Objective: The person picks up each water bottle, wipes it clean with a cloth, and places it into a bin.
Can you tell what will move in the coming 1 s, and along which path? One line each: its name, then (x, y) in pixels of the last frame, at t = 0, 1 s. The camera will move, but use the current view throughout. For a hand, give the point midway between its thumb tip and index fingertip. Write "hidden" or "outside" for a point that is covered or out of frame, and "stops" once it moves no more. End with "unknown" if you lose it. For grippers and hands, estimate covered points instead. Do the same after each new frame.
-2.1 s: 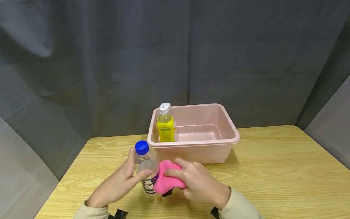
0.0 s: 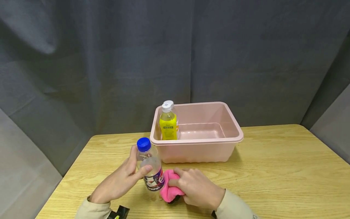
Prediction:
pink cloth: (171, 186) (173, 157)
right hand: (182, 186) (181, 158)

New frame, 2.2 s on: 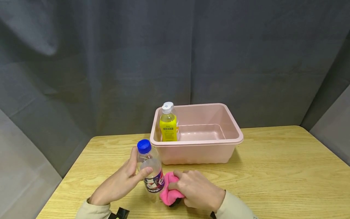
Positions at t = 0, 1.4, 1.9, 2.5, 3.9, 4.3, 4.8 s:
pink cloth: (171, 189) (169, 169) (170, 188) (170, 184) (170, 187) (170, 188) (170, 168)
right hand: (182, 189) (177, 173) (181, 189) (179, 183) (179, 186) (181, 189) (178, 169)

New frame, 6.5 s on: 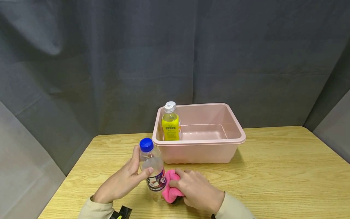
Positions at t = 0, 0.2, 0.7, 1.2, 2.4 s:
pink cloth: (172, 186) (172, 182) (174, 160) (174, 160) (182, 150)
right hand: (183, 187) (180, 183) (179, 160) (179, 160) (188, 152)

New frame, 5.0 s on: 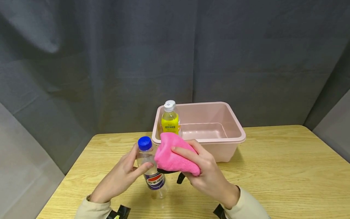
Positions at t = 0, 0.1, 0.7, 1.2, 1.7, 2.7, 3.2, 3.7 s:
pink cloth: hidden (175, 155) (173, 175) (174, 185) (171, 165) (171, 163) (172, 186) (171, 173)

